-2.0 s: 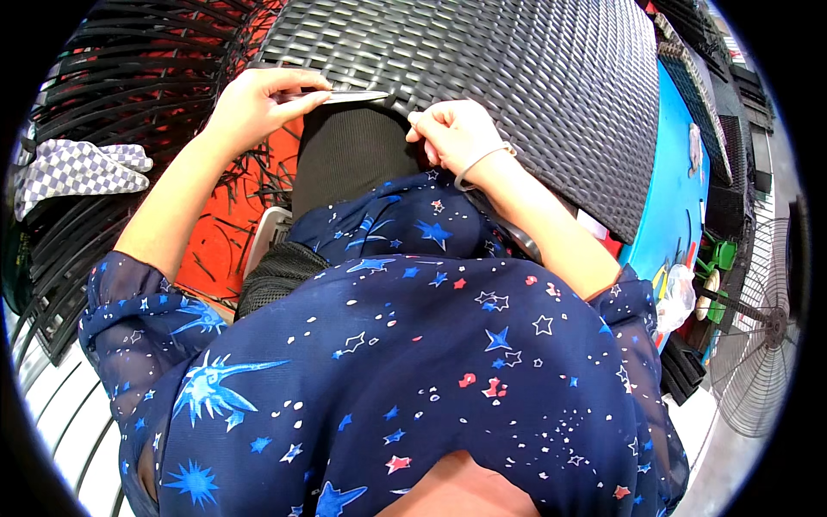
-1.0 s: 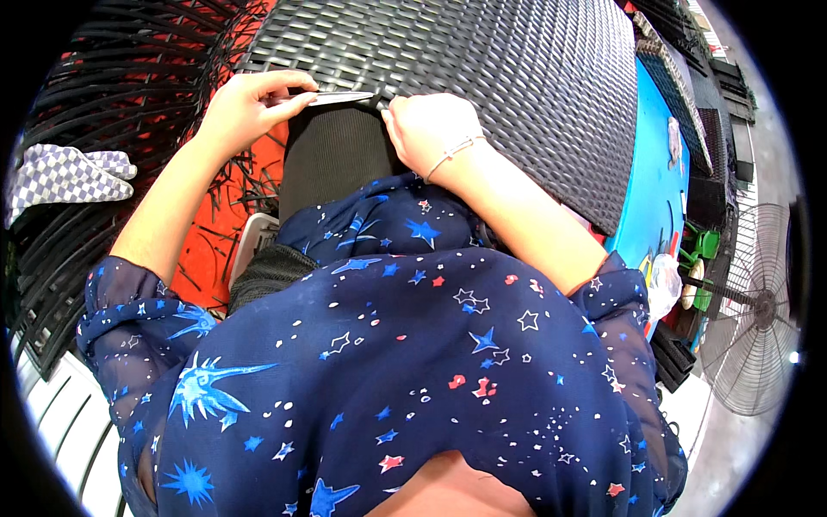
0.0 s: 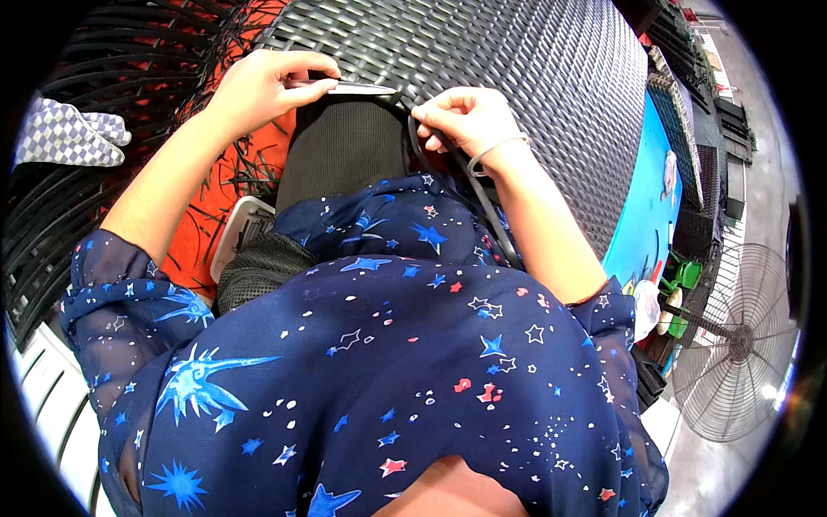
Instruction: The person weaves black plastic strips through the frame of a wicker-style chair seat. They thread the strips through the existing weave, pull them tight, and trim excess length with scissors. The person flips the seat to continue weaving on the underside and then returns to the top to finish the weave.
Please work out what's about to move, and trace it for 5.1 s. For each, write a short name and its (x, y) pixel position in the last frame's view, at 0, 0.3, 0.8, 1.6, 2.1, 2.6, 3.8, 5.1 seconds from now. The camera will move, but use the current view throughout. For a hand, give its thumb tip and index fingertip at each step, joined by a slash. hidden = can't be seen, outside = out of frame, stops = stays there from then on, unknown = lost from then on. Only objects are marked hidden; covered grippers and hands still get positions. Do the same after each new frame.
flat metal weaving tool: (344, 88) (342, 90) (336, 89) (384, 82) (392, 46) (318, 44) (299, 76) (347, 52)
black plastic weaving strip: (476, 191) (436, 194) (431, 194) (441, 198) (435, 188) (415, 169) (381, 206) (376, 196)
left hand: (324, 88)/(331, 71) (322, 88)/(330, 72) (319, 91)/(325, 72) (379, 100)/(358, 98) (369, 66)/(359, 68) (291, 56)/(278, 54) (294, 79)/(275, 81) (336, 68)/(308, 74)
right hand: (412, 111)/(417, 117) (400, 105)/(408, 115) (399, 107)/(410, 103) (413, 110)/(422, 116) (400, 88)/(409, 87) (402, 62)/(396, 78) (381, 86)/(390, 103) (346, 84)/(364, 84)

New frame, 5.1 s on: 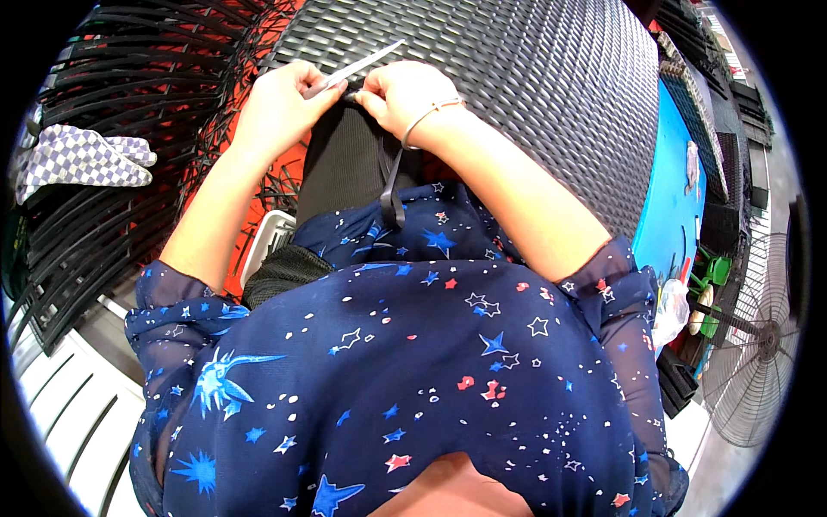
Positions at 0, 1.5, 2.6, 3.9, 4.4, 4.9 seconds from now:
black woven wicker seat panel: (504, 71) (504, 71) (504, 71) (495, 75) (449, 33) (414, 29)
flat metal weaving tool: (351, 69) (251, 74) (202, 86) (200, 81) (142, 78) (188, 100)
black plastic weaving strip: (392, 207) (322, 93) (292, 85) (255, 85) (246, 58) (290, 74)
left hand: (342, 86)/(318, 93) (258, 82)/(274, 100) (229, 69)/(255, 75) (225, 76)/(236, 76) (161, 62)/(180, 54) (212, 77)/(237, 71)
right hand: (354, 100)/(372, 98) (398, 129)/(413, 124) (423, 118)/(416, 112) (516, 190)/(519, 136) (367, 112)/(350, 68) (445, 89)/(441, 100)

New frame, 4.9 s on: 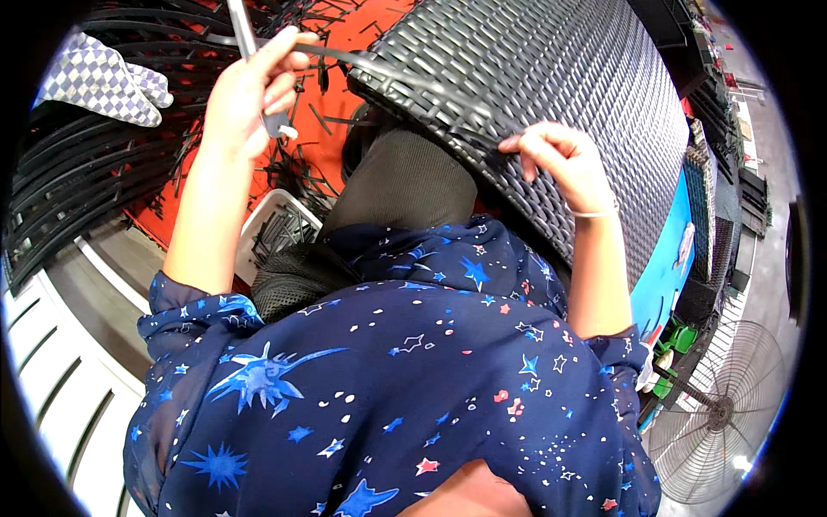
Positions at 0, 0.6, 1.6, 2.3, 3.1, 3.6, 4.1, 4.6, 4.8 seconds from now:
flat metal weaving tool: (248, 49) (394, 84) (404, 106) (355, 80) (358, 92) stops
black plastic weaving strip: (375, 65) (466, 182) (464, 227) (481, 243) (559, 199) (488, 230) (441, 232) (402, 205) (423, 227)
left hand: (287, 34)/(312, 37) (416, 121)/(410, 144) (408, 136)/(405, 139) (346, 86)/(327, 66) (349, 94)/(334, 82) stops
right hand: (520, 138)/(509, 143) (508, 297)/(465, 168) (423, 153)/(417, 170) (437, 144)/(425, 163) (519, 95)/(508, 88) (455, 120)/(463, 140) (444, 118)/(450, 142) (439, 126)/(438, 149) (433, 122)/(445, 145)

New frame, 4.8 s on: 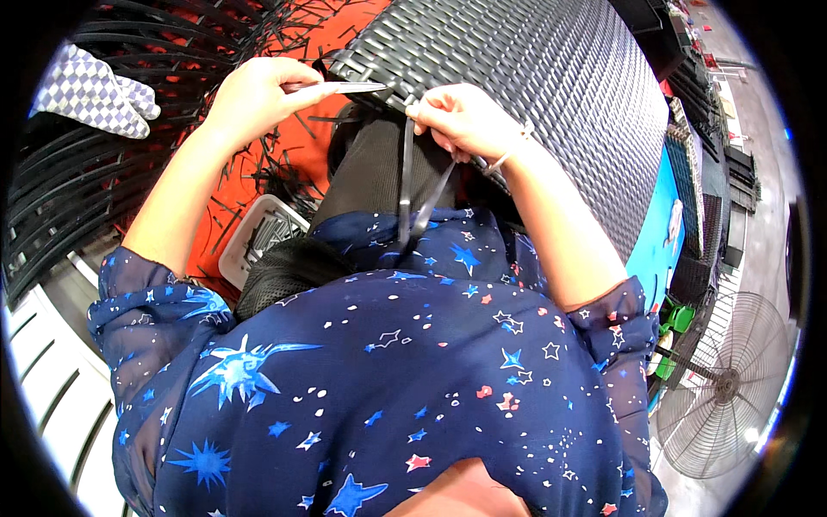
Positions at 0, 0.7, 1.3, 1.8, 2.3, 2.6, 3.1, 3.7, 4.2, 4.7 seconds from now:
black woven wicker seat panel: (530, 78) (530, 78) (572, 91) (533, 63) (522, 57) (523, 59) (516, 55) (538, 58) (528, 56) (541, 63)
flat metal weaving tool: (336, 88) (362, 61) (300, 10) (300, 72) (298, 66) (301, 66) (305, 80) (315, 80) (297, 67) (327, 40)
black plastic weaving strip: (406, 213) (390, 209) (409, 135) (411, 112) (414, 112) (415, 114) (406, 107) (403, 105) (391, 134) (410, 135)
left hand: (323, 90)/(313, 83) (353, 78)/(344, 78) (332, 28)/(330, 27) (283, 73)/(263, 71) (284, 67)/(261, 65) (291, 68)/(264, 60) (292, 82)/(279, 97) (299, 84)/(292, 93) (291, 62)/(301, 91) (343, 54)/(335, 71)
right hand: (408, 111)/(422, 133) (390, 99)/(403, 99) (351, 68)/(346, 71) (363, 80)/(373, 101) (370, 78)/(376, 98) (370, 79)/(378, 99) (359, 78)/(370, 98) (351, 76)/(371, 89) (370, 67)/(385, 67) (371, 62)/(380, 58)

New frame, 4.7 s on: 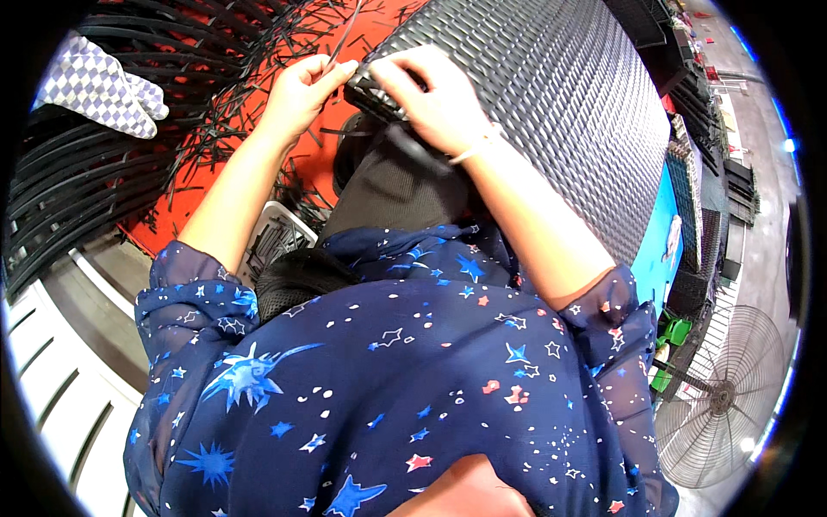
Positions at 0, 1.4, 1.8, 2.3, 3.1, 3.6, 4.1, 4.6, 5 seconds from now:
black woven wicker seat panel: (543, 84) (534, 127) (531, 124) (533, 127) (557, 155) (557, 88) (586, 113) (620, 159) (560, 123)
flat metal weaving tool: (336, 52) (245, 29) (257, 38) hidden hidden (367, 92) (371, 84) (589, 264) (623, 326)
black plastic weaving strip: (413, 149) (296, 61) hidden hidden hidden hidden hidden hidden hidden
left hand: (351, 66)/(343, 83) (274, 40)/(271, 58) (280, 56)/(289, 61) (319, 76)/(332, 52) (284, 66)/(293, 49) (335, 99)/(362, 70) (355, 96)/(378, 76) (506, 246)/(527, 210) (457, 67)/(466, 24)
right hand: (379, 77)/(387, 72) (456, 177)/(485, 125) (453, 174)/(476, 124) (442, 170)/(440, 129) (553, 258)/(590, 237) (600, 232)/(624, 216) (518, 237)/(542, 203) (602, 238)/(574, 218) (641, 308)/(635, 303)

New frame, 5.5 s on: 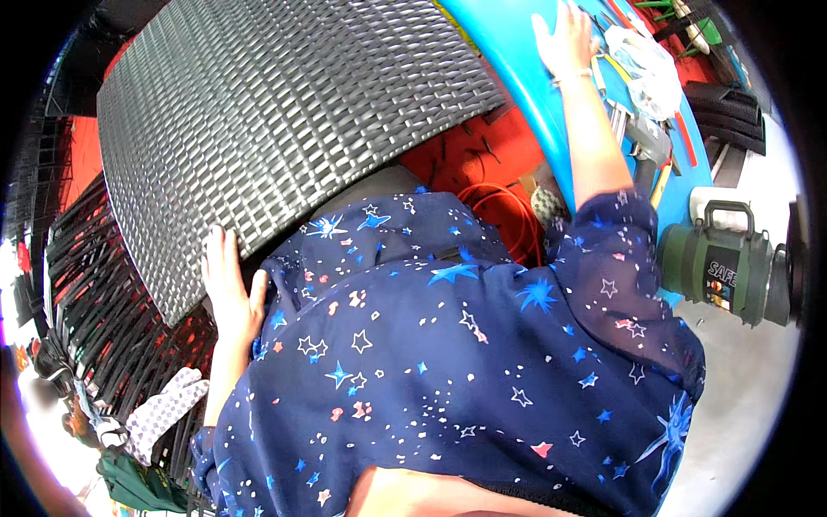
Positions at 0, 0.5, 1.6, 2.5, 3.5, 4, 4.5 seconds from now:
black woven wicker seat panel: (271, 103) (264, 142) (240, 148) (250, 142) (121, 155) (209, 108) (242, 184)
left hand: (257, 272)/(229, 232) (304, 247)/(296, 207) unknown
right hand: (542, 28)/(558, 14) (426, 165)/(402, 137) (446, 53)/(443, 32) outside outside (393, 35)/(364, 76) (444, 28)/(367, 51)

